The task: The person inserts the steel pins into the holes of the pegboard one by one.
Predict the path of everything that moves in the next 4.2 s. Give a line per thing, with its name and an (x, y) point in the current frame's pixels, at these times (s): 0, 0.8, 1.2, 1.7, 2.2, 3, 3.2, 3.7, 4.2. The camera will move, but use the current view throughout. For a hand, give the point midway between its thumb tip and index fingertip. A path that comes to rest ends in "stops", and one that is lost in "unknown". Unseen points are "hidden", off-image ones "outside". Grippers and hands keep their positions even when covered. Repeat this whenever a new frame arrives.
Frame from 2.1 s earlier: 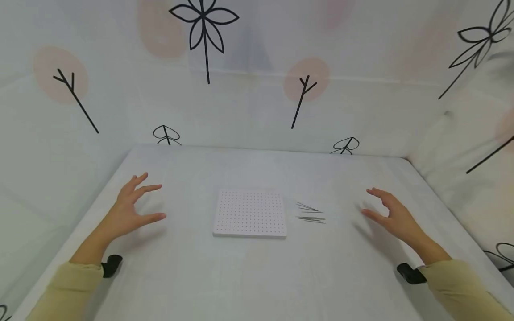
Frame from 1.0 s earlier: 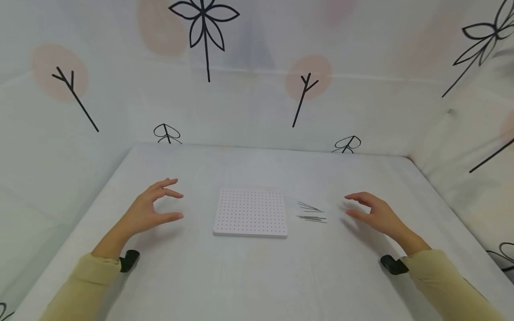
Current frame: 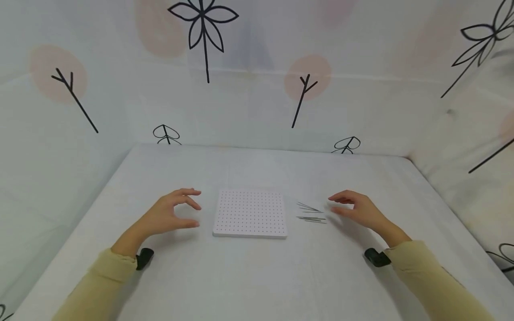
thin steel pin: (308, 206) (308, 206) (308, 206) (308, 206) (307, 206) (306, 205) (306, 205) (305, 197) (303, 197)
left hand: (205, 219) (216, 228) (220, 231) (223, 235) stops
right hand: (339, 205) (326, 206) (320, 206) (316, 206) (313, 206) (313, 207) (313, 205) (313, 199) (308, 200)

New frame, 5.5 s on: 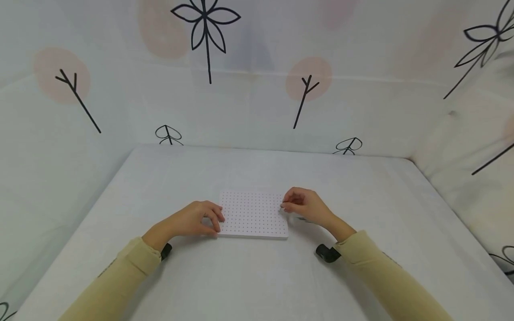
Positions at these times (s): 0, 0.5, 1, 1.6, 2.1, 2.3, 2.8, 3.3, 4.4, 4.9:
thin steel pin: (284, 205) (276, 206) (269, 207) (261, 207) (257, 206) (254, 206) stops
right hand: (290, 206) (283, 207) (277, 208) (269, 210) (264, 209) (263, 208) (260, 210) (267, 210) (293, 210) (303, 211)

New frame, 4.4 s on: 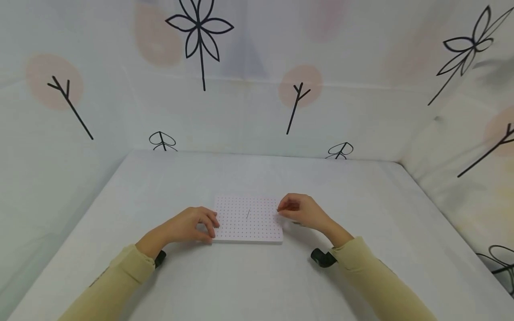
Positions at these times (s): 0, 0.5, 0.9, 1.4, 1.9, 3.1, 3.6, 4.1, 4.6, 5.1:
thin steel pin: hidden hidden hidden (302, 212) (302, 212) (299, 209) (296, 206) (289, 205) (279, 208) (269, 210)
right hand: (286, 213) (297, 214) (305, 215) (312, 214) (309, 212) (306, 211) (302, 209) (295, 209) (286, 211) (277, 212)

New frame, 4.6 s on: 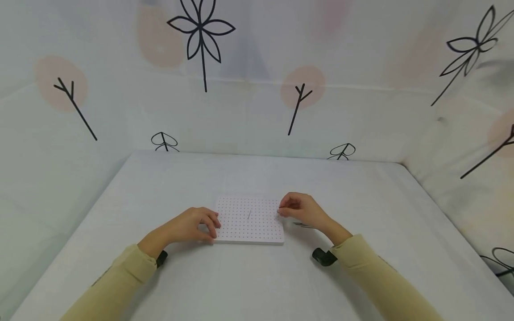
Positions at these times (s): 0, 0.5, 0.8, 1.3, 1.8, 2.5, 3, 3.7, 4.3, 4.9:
thin steel pin: (280, 209) (270, 211) (264, 211) (256, 212) stops
right hand: (287, 212) (278, 213) (272, 213) (265, 212) (262, 212) (262, 214) (262, 215) (275, 216) (290, 218) (300, 221)

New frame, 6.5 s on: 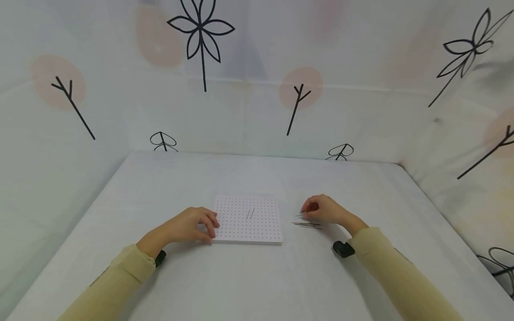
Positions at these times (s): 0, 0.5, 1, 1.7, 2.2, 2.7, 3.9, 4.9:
thin steel pin: (304, 214) (303, 215) (304, 212) (302, 205) (297, 207) (287, 209) (266, 213) (251, 215)
right hand: (311, 216) (310, 218) (311, 215) (307, 208) (303, 209) (295, 209) (275, 212) (259, 217)

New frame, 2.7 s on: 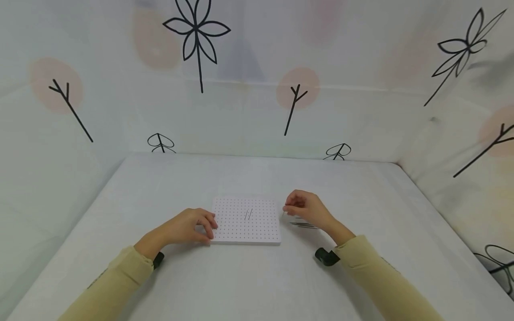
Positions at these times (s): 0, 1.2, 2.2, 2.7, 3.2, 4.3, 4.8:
thin steel pin: (285, 209) (264, 213) (249, 216) stops
right hand: (293, 209) (273, 213) (257, 217) (254, 218) (255, 220) (276, 220) (288, 219)

